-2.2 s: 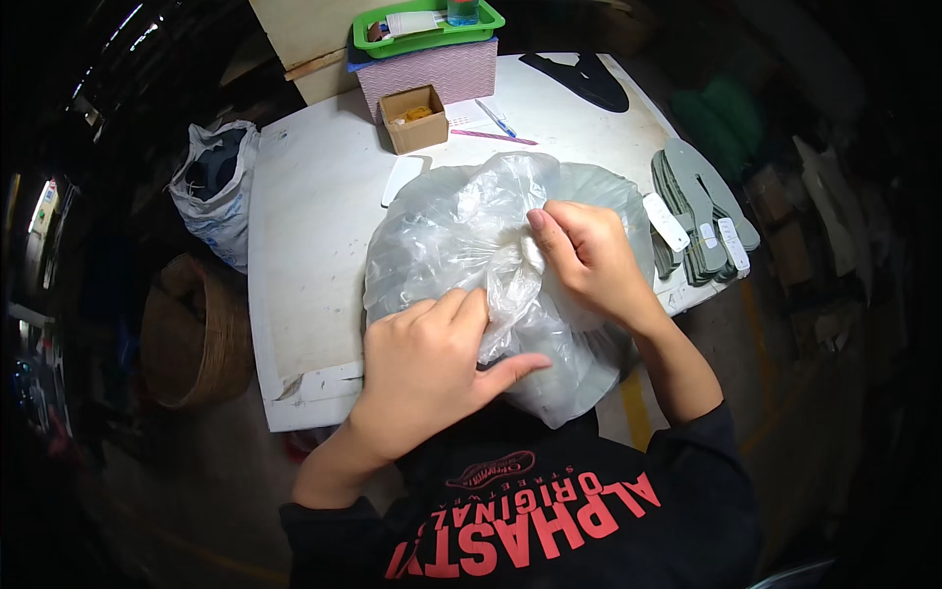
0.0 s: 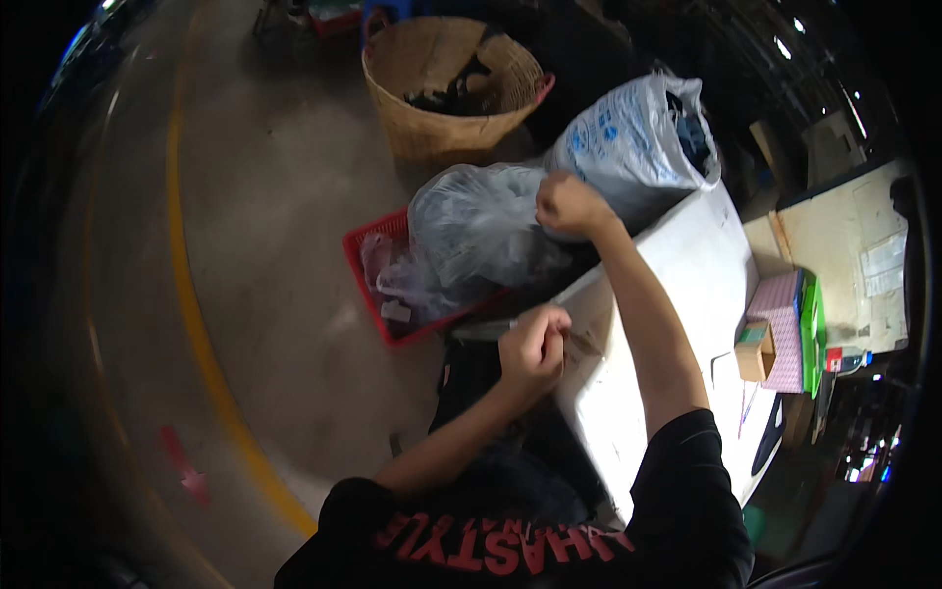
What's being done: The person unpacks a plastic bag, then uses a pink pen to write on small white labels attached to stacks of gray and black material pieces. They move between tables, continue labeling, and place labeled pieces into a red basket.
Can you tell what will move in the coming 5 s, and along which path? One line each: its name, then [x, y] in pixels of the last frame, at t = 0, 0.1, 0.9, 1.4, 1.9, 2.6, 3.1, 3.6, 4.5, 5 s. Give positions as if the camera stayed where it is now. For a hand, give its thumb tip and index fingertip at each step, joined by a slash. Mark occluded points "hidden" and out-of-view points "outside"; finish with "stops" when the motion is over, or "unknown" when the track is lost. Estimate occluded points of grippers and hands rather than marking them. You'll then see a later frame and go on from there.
stack of white tags: [725, 364] [725, 364] [725, 364] [715, 353] [690, 317] [659, 441] [656, 425] [653, 420] [664, 423] [668, 428]
pink pen cap: hidden hidden [693, 421] [693, 421] [693, 421] [693, 421] [672, 420] [663, 415] [672, 421] [675, 423]
pink striped pen: [742, 405] [742, 405] [742, 405] [742, 405] [742, 405] [742, 405] [742, 405] [736, 394] [719, 435] [705, 425]
left hand: [548, 323]/[562, 323] [546, 316]/[561, 319] [620, 338]/[632, 331] [702, 362]/[714, 330] [672, 323]/[701, 291] [649, 452]/[666, 426] [664, 417]/[662, 411] [660, 410]/[659, 404] [657, 422]/[662, 414] [663, 421]/[666, 414]
right hand: [536, 199]/[547, 195] [560, 188]/[560, 186] [681, 483]/[677, 479] [659, 467]/[684, 459] [660, 445]/[680, 436] [661, 451]/[671, 447] [672, 429]/[680, 425] [729, 415]/[732, 415] [695, 423]/[696, 420] [679, 417]/[674, 414]

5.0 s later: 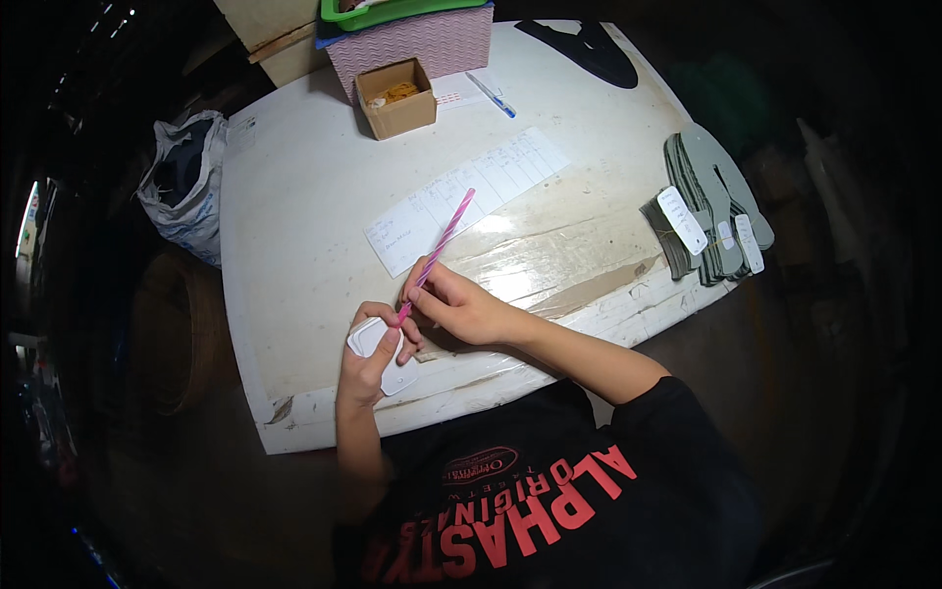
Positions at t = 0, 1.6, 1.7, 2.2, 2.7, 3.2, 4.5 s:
pink striped pen: [440, 246] [413, 268] [313, 358] [264, 446] [245, 485] [213, 509] [157, 520]
long white paper form: [467, 199] [388, 365] [331, 440] [331, 581] outside hidden [188, 587]
left hand: [397, 329]/[395, 317] [339, 471]/[319, 446] [323, 533]/[326, 518] outside outside outside [186, 586]/[197, 588]
right hand: [407, 294]/[406, 297] [438, 286]/[455, 285] [344, 367]/[356, 358] [303, 445]/[314, 438] [254, 486]/[259, 477] [222, 515]/[227, 508] [162, 525]/[166, 523]

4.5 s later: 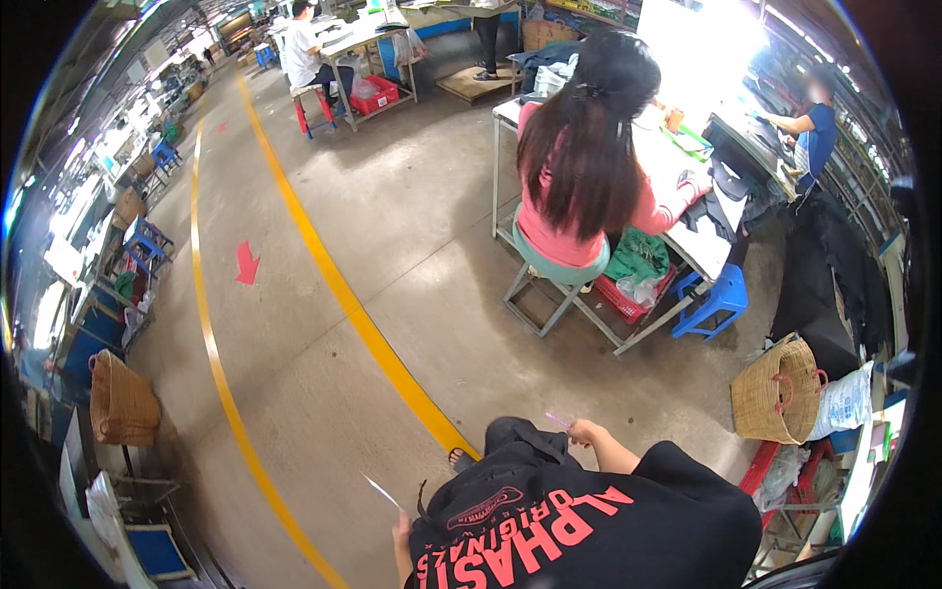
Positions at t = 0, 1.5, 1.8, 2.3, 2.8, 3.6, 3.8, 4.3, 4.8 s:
stack of white tags: hidden hidden hidden hidden hidden [560, 46] [576, 50] [581, 53] [562, 56]
pink striped pen: [559, 421] [428, 204] [415, 185] [440, 187] [473, 144] [559, 76] [558, 77] [544, 72] [543, 46]
long white paper form: [383, 492] [311, 201] [353, 166] [423, 117] [484, 81] [588, 46] [603, 58] [576, 62] [575, 67]
left hand: [401, 499]/[406, 512] [299, 206]/[298, 223] [312, 185]/[316, 198] [356, 147]/[349, 157] [456, 79]/[455, 84] [559, 44]/[569, 51] [573, 50]/[588, 55] [576, 56]/[592, 56] [578, 57]/[575, 60]
right hand: [565, 437]/[565, 438] [426, 213]/[425, 219] [413, 191]/[414, 197] [432, 188]/[432, 196] [464, 140]/[457, 143] [552, 78]/[564, 77] [550, 79]/[562, 78] [543, 71]/[540, 70] [549, 56]/[555, 51]

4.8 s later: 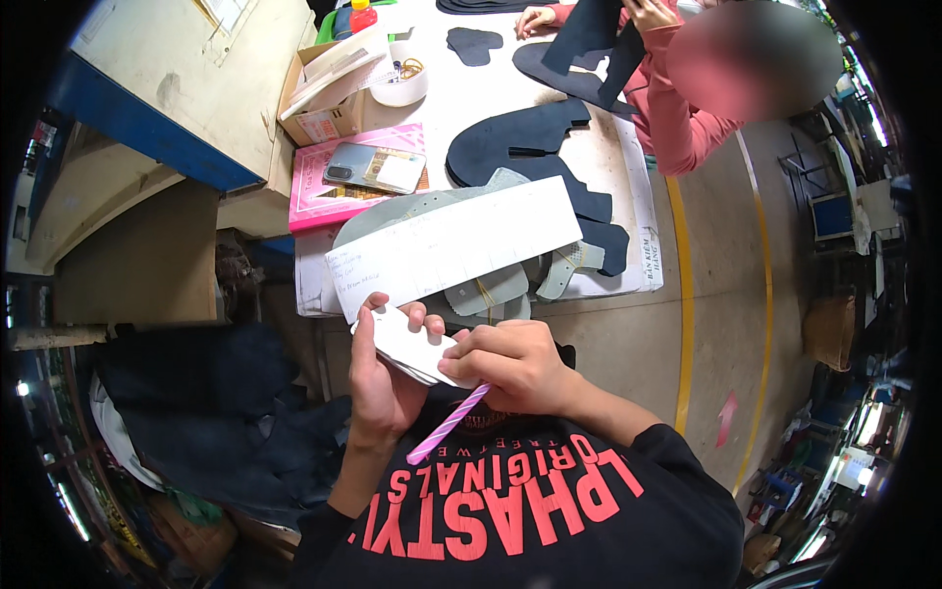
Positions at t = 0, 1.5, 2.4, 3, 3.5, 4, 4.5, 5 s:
stack of white tags: [408, 348] [357, 273] [371, 274] [340, 272] [381, 320] [409, 332] [422, 342] [428, 352]
single white tag: [418, 342] [597, 344] [551, 391] [526, 349] [546, 288] [477, 246] [483, 255] [483, 255]
pink striped pen: [449, 423] [600, 265] [500, 328] [499, 273] [619, 230] [478, 271] [485, 309] [492, 312]
long white paper form: [453, 246] [419, 187] [472, 209] [390, 178] [451, 226] [435, 241] stops
left hand: [354, 308]/[386, 296] [365, 270]/[368, 232] [389, 263]/[382, 235] [362, 254]/[351, 230] [380, 301]/[359, 239] [407, 306]/[409, 280] [438, 315]/[435, 296] [429, 311]/[429, 294]
right hand: [456, 375]/[440, 366] [601, 299]/[589, 298] [511, 339]/[534, 328] [508, 291]/[529, 267] [572, 287]/[570, 253] [507, 299]/[491, 270] [461, 333]/[476, 330] [478, 328]/[485, 319]

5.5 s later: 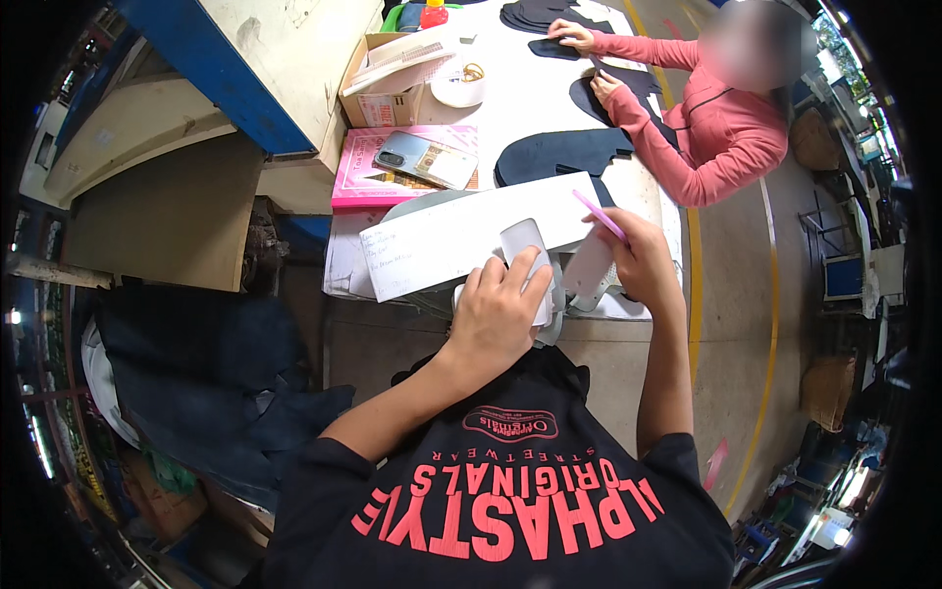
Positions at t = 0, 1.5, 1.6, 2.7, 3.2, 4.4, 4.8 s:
pink striped pen: [601, 216] [639, 249] [639, 252] [595, 260] stops
right hand: [592, 236]/[588, 214] [613, 189]/[588, 211] [614, 192]/[588, 212] [553, 206]/[558, 228] [553, 206]/[557, 229] [566, 200]/[564, 228] [571, 198]/[565, 227]

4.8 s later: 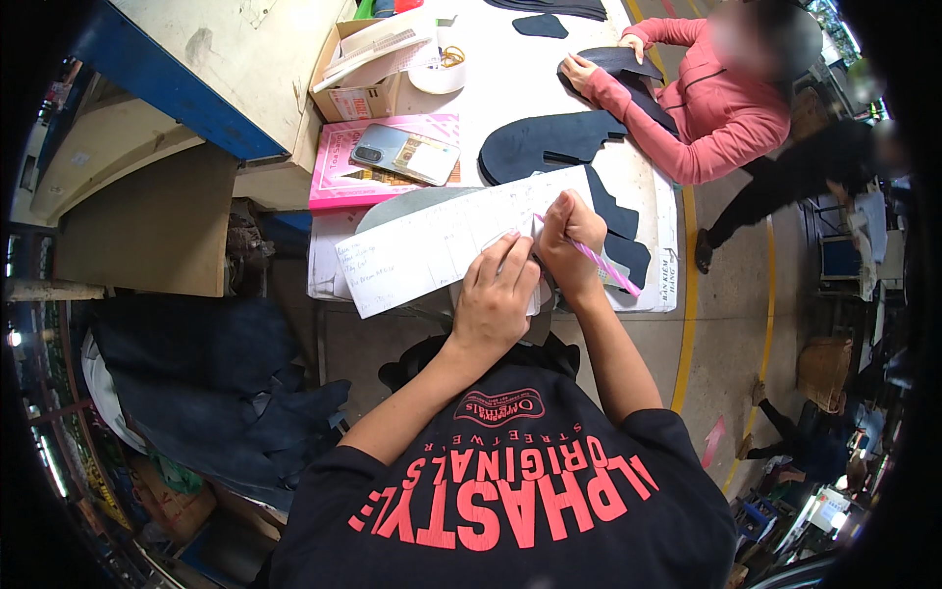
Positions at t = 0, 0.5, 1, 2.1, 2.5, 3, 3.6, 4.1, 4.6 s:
pink striped pen: [587, 253] [600, 261] [595, 261] [595, 258] [594, 260] [609, 261] [596, 269] stops
right hand: [559, 192]/[553, 221] [562, 203]/[557, 232] [552, 205]/[553, 232] [559, 200]/[558, 226] [563, 199]/[558, 227] [582, 207]/[569, 236] [557, 213]/[558, 236] stops

